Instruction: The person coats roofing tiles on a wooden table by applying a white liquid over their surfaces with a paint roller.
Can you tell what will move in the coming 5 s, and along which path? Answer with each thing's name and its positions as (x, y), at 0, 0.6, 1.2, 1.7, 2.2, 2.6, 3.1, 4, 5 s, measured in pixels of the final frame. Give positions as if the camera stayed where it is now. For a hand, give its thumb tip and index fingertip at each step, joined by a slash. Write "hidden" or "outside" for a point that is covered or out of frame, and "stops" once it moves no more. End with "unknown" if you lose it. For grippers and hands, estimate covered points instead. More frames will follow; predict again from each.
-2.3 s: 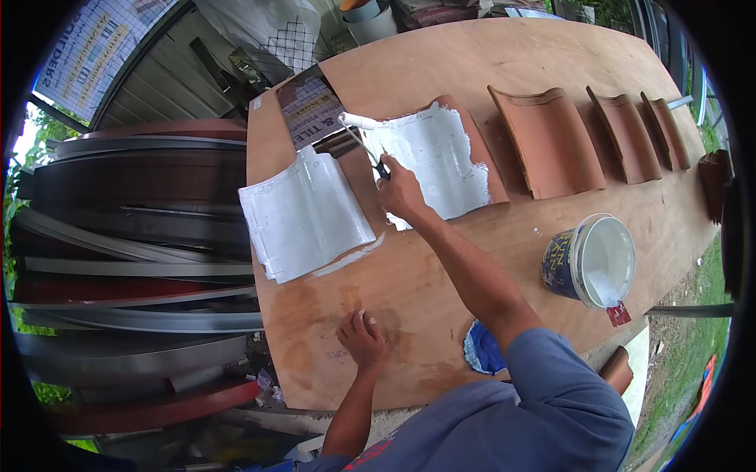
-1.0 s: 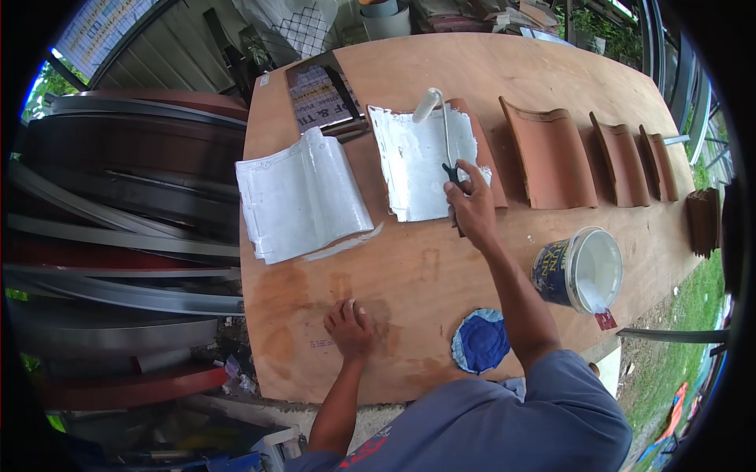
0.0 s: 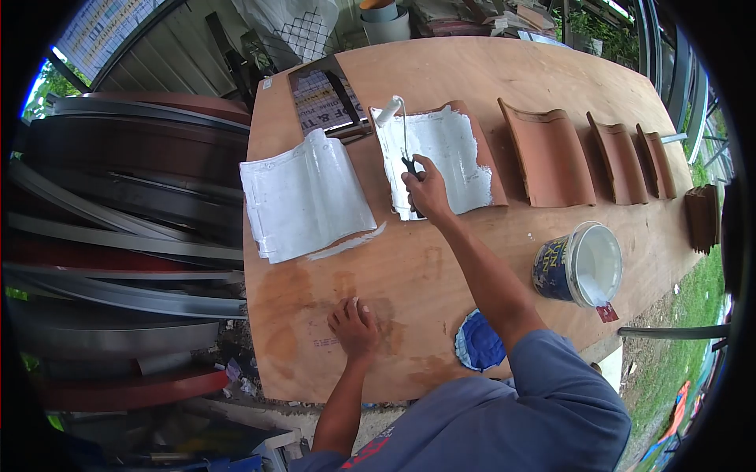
small paint roller with black handle: (405, 147) (434, 216) (414, 180) (430, 160) (463, 230) (481, 255) (464, 251) (476, 232) (481, 145)
left hand: (364, 310)/(353, 300) (365, 309)/(354, 299) (366, 308)/(354, 299) (365, 308)/(354, 299) (363, 309)/(353, 299) (383, 262)/(381, 252) (371, 242)/(378, 232) (383, 219)/(381, 213) (403, 246)/(400, 238)
right hand: (403, 175)/(412, 159) (434, 253)/(441, 230) (425, 194)/(413, 195) (430, 176)/(423, 172) (464, 256)/(461, 243) (485, 286)/(483, 269) (473, 277)/(467, 264) (492, 268)/(493, 247) (477, 160)/(472, 162)

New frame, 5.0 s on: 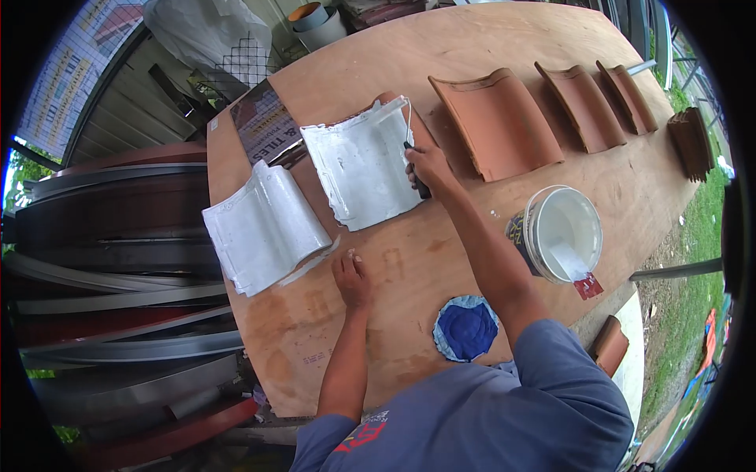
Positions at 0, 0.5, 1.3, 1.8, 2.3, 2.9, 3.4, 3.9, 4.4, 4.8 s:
small paint roller with black handle: (409, 136) (401, 120) (470, 242) (450, 170) (423, 106) (474, 243) (464, 201) (423, 109) (471, 234) (475, 225)
left hand: (357, 257)/(353, 249) (355, 256)/(352, 249) (351, 232)/(349, 234) (347, 230)/(345, 236) (348, 230)/(351, 237) stops
right hand: (407, 152)/(404, 156) (400, 131)/(398, 137) (470, 275)/(467, 260) (450, 191)/(445, 188) (426, 121)/(419, 120) (480, 281)/(474, 265) (466, 228)/(458, 219) (424, 120)/(419, 129) (477, 266)/(475, 246) (477, 253)/(470, 236)

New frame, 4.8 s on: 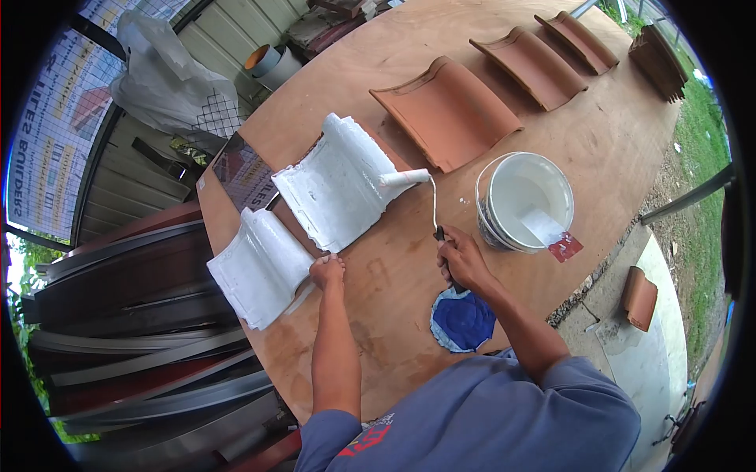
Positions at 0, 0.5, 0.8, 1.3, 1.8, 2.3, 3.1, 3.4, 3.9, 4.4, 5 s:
small paint roller with black handle: (435, 218) (428, 203) (431, 225) (420, 198) (368, 132) (365, 131) (371, 140) (399, 168) (421, 206) (377, 150) (414, 220)
left hand: (333, 253)/(337, 257) (333, 253)/(337, 257) (333, 253)/(336, 256) (333, 253)/(336, 257) (334, 253)/(336, 257) (335, 255)/(337, 258) (333, 253)/(336, 257) (334, 253)/(336, 257) (333, 252)/(337, 256) (332, 251)/(335, 255) (340, 272)/(336, 275)
right hand: (441, 244)/(434, 230) (442, 246)/(444, 212) (450, 271)/(447, 240) (426, 230)/(430, 202) (374, 155)/(374, 138) (384, 156)/(372, 131) (382, 164)/(382, 142) (407, 199)/(407, 175) (439, 244)/(435, 212) (391, 172)/(386, 159) (448, 255)/(436, 228)

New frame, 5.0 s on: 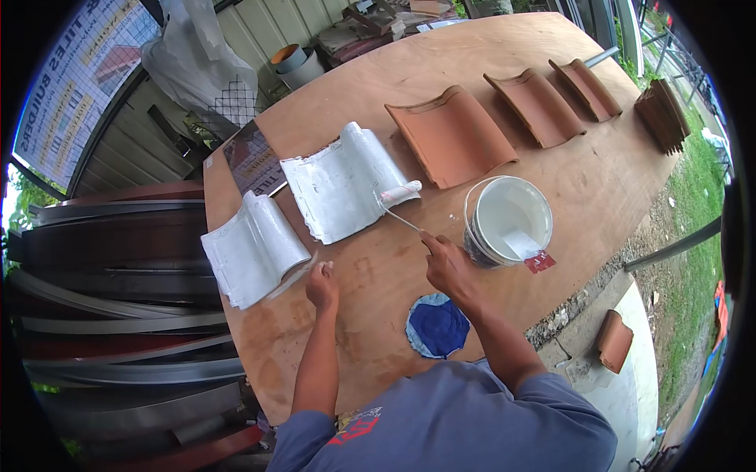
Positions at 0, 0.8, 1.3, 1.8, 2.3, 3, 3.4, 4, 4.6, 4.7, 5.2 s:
small paint roller with black handle: (406, 222) (331, 152) (326, 182) (323, 210) (336, 187) (361, 156) (332, 148) (368, 258) (397, 237) (409, 236) (433, 244)
left hand: (329, 263)/(325, 266) (314, 303)/(310, 297) (314, 303)/(310, 298) (315, 305)/(310, 299) (317, 304)/(309, 297) (313, 305)/(307, 298) (315, 304)/(309, 298) (285, 225)/(293, 229) unknown
right hand: (432, 258)/(425, 232) (347, 170)/(345, 151) (332, 202)/(337, 187) (334, 227)/(335, 209) (358, 165)/(355, 168) (371, 124)/(368, 126) (363, 147)/(359, 140) (392, 282)/(395, 279) (416, 262)/(418, 258) (423, 262)/(425, 258) (428, 267)/(427, 270)

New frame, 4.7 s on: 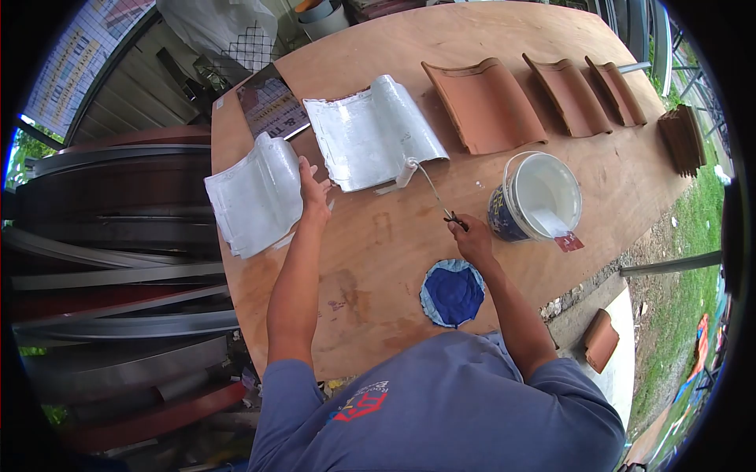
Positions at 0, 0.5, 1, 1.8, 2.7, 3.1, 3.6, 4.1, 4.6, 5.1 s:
small paint roller with black handle: (437, 196) (466, 207) (459, 193) (408, 213) (426, 195) (386, 158) (431, 143) (419, 157) (432, 131) (442, 116)
left hand: (299, 157)/(312, 164) (303, 164)/(317, 173) (312, 182)/(314, 185) (341, 262)/(328, 250) stops
right hand: (450, 225)/(451, 221) (458, 229)/(456, 233) (450, 206)/(448, 214) (405, 243)/(409, 248) (457, 219)/(453, 209) (435, 167)/(418, 156) (459, 115)/(449, 121) (450, 127)/(435, 134) (471, 110)/(462, 113) (473, 91)/(467, 96)

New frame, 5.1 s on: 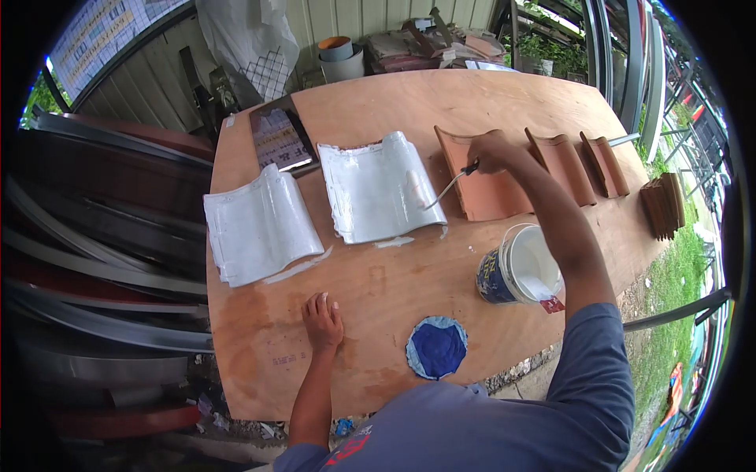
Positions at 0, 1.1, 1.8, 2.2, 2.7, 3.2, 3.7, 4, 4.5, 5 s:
small paint roller with black handle: (451, 183) (493, 187) (623, 303) (622, 329) (610, 300) (607, 279) (605, 273) (607, 256) (548, 183) (376, 157)
left hand: (335, 304)/(325, 294) (338, 308)/(329, 298) (338, 312)/(329, 301) (342, 328)/(332, 317) (363, 361)/(349, 354) (413, 369)/(393, 366) (401, 360)/(387, 363) (382, 341)/(364, 342) (370, 319)/(351, 319) (369, 318)/(349, 318)
right hand: (484, 164)/(476, 167) (525, 183)/(525, 181) (612, 329)/(606, 326) (609, 345)/(603, 341) (603, 320)/(599, 317) (606, 300)/(600, 299) (604, 291)/(598, 290) (605, 272)/(599, 272) (572, 204)/(566, 193) (404, 143)/(395, 142)

